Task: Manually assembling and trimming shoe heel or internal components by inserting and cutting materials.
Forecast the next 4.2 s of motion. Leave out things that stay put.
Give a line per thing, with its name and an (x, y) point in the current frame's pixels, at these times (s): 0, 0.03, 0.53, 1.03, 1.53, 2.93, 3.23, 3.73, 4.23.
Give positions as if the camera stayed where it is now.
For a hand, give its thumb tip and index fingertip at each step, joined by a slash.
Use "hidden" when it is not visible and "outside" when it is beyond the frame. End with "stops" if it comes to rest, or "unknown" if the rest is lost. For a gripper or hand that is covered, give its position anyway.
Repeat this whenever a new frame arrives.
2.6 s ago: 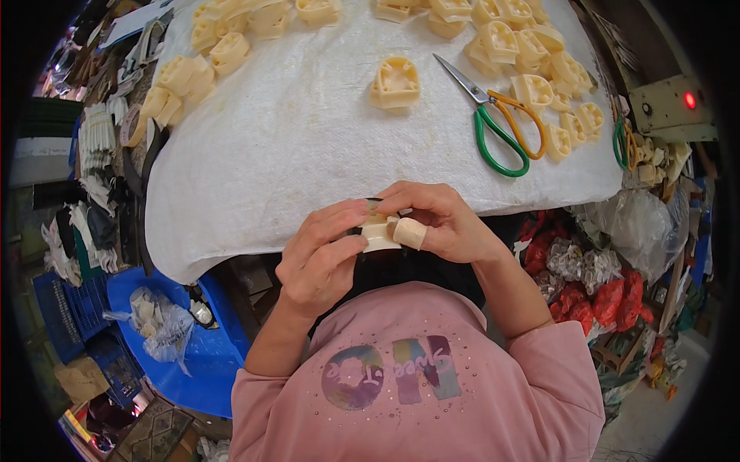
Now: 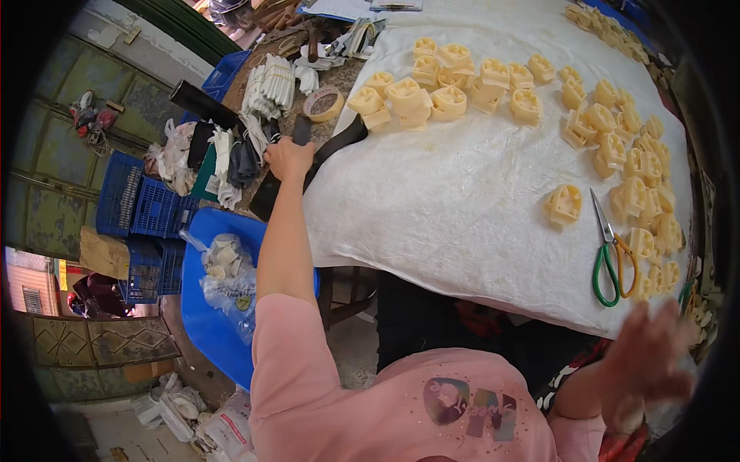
bunch of black leather strips: (301, 131) (296, 131) (331, 162) (492, 240) (484, 243) (472, 248) (476, 250) (482, 252) (467, 242)
left hand: (308, 144)/(291, 144) (304, 143)/(288, 142) (344, 167)/(335, 152) (483, 250)/(487, 245) (490, 259)/(493, 258) (378, 224)/(383, 216) (387, 228)/(385, 210) (404, 216)/(403, 208) (428, 236)/(431, 227)
right hand: (638, 386)/(636, 365) (631, 378)/(624, 357) (622, 432)/(645, 391) (516, 278)/(514, 249) (509, 273)/(502, 253) (501, 260)/(498, 257) (506, 255)/(507, 252) (510, 252)/(513, 245) (494, 269)/(497, 260)

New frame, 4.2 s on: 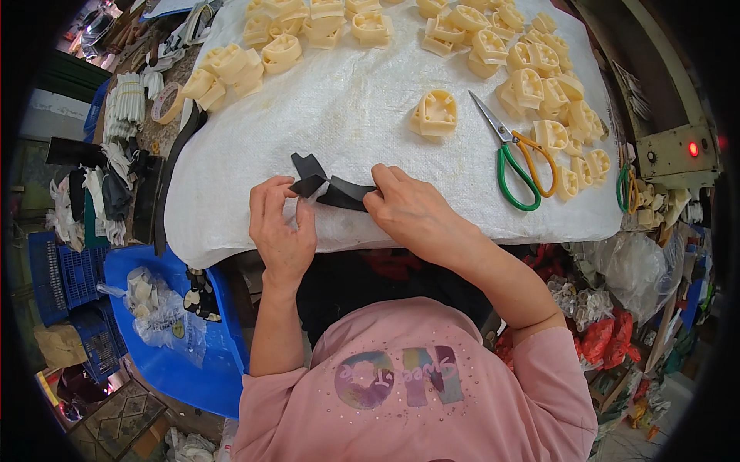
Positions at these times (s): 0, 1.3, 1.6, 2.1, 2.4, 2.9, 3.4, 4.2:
cream plastic heel block: (437, 112) (437, 112) (437, 112) (437, 112) (437, 112) (437, 112) (437, 112) (460, 93)
black leather strip: hidden hidden hidden (515, 137) (493, 134) (355, 186) (449, 162) (376, 107)
bunch of black leather strips: (345, 194) (404, 151) (383, 160) (272, 149) (388, 190) (366, 187) stops
left hand: (297, 201)/(295, 191) (278, 182)/(280, 179) (373, 193)/(365, 180) (260, 171)/(255, 151) (381, 231)/(391, 207) (366, 234)/(378, 213) (376, 228)/(380, 201) (364, 109)/(401, 107)
right hand: (384, 213)/(385, 203) (403, 175)/(410, 173) (387, 192)/(391, 179) (517, 153)/(516, 152) (485, 171)/(494, 165) (389, 203)/(386, 193) (443, 195)/(459, 192) (468, 115)/(464, 84)

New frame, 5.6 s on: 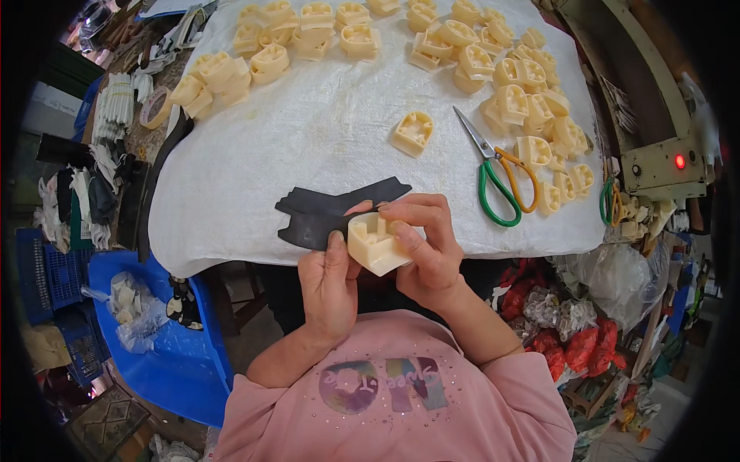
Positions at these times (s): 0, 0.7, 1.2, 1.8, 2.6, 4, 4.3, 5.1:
cream plastic heel block: (377, 243) (376, 217) (383, 206) (394, 234) stops
black leather strip: (318, 229) (355, 215) (365, 209) (381, 221) (376, 222) (408, 218) (404, 212) (406, 222)
left hand: (335, 234)/(368, 212) (346, 217)/(361, 205) (358, 228)/(359, 195) (386, 223)/(377, 220) (370, 226)/(369, 220) (387, 254)/(393, 248) (392, 252)/(397, 246) (386, 245)/(381, 245)
right hand: (388, 238)/(390, 226) (400, 240)/(387, 217) (406, 223)/(397, 203) (409, 242)/(390, 220) (407, 243)/(393, 221) (429, 233)/(408, 221) (426, 237)/(404, 219) (402, 212)/(393, 176)

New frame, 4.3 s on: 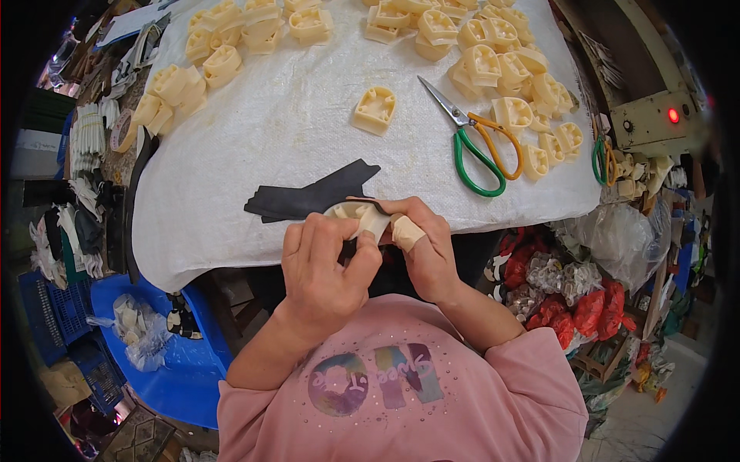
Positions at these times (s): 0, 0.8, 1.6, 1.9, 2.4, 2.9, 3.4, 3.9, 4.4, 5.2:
cream plastic heel block: (362, 221) (357, 226) (377, 230) (363, 223) (351, 240) (374, 253) (351, 237) (341, 231) (356, 223) (360, 222)
black leather strip: (370, 202) (373, 213) (349, 227) (382, 204) (343, 203) (338, 225) (335, 196) (318, 195) (347, 191) (349, 188)
left hand: (363, 246)/(364, 240) (355, 240)/(348, 242) (368, 230)/(355, 220) (360, 235)/(353, 225) (330, 220)/(357, 170) (303, 228)/(329, 169) (314, 205)/(317, 159) (277, 210)/(310, 154) (366, 246)/(340, 188) (376, 224)/(337, 201)
right hand: (397, 225)/(373, 209) (368, 203)/(356, 165) (374, 217)/(383, 210) (417, 178)/(405, 129) (366, 257)/(366, 178) (346, 203)/(330, 206) (358, 237)/(335, 190) (367, 210)/(349, 169) (382, 202)/(364, 184) (373, 191)/(361, 177)

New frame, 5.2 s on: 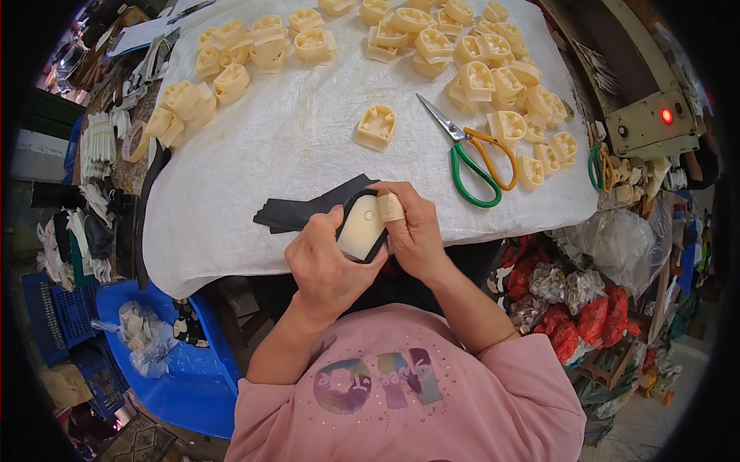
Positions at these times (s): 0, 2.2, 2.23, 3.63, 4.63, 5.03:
cream plastic heel block: (362, 228) (189, 331) stops
cream plastic heel block: (375, 127) (375, 127) (375, 127) (341, 245) (338, 221) (353, 223)
black leather strip: hidden (306, 227) (302, 225) (279, 234) (323, 212) (346, 206)
left hand: (378, 234)/(341, 213) (322, 234)/(340, 213) (318, 229)/(339, 209) (293, 236)/(331, 203) (310, 223)/(328, 206) (326, 229)/(336, 208)
right hand: (375, 203)/(364, 190) (359, 234)/(349, 224) (363, 230)/(352, 217) (365, 235)/(357, 221) (368, 243)/(349, 225) (368, 248)/(359, 233)

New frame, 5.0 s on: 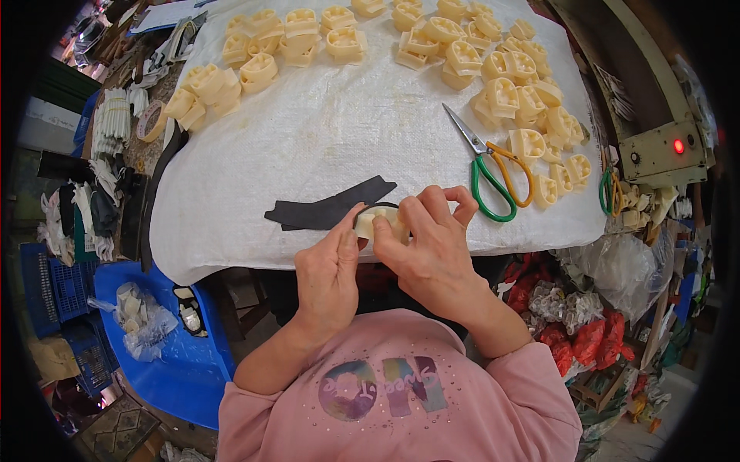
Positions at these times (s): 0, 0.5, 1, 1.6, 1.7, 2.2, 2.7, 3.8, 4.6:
cream plastic heel block: (377, 224) (371, 228) (369, 248) (373, 241) (373, 241) (376, 244) (379, 257) (375, 261) (372, 238)
black leather strip: (370, 207) (357, 229) (364, 232) (360, 235) (361, 234) (365, 235) (367, 246) (399, 236) (396, 232)
left hand: (349, 228)/(359, 208) (327, 227)/(351, 199) (363, 249)/(388, 225) (357, 254)/(349, 242) (352, 251)/(349, 244) (359, 255)/(357, 248) (371, 255)/(361, 253) (369, 277)/(369, 277) (368, 258)/(372, 259)
right hand: (387, 250)/(382, 235) (397, 244)/(381, 226) (389, 262)/(374, 251) (392, 257)/(380, 239) (392, 256)/(381, 238) (395, 257)/(383, 239) (394, 266)/(380, 249) (423, 238)/(411, 224) (411, 237)/(397, 211)

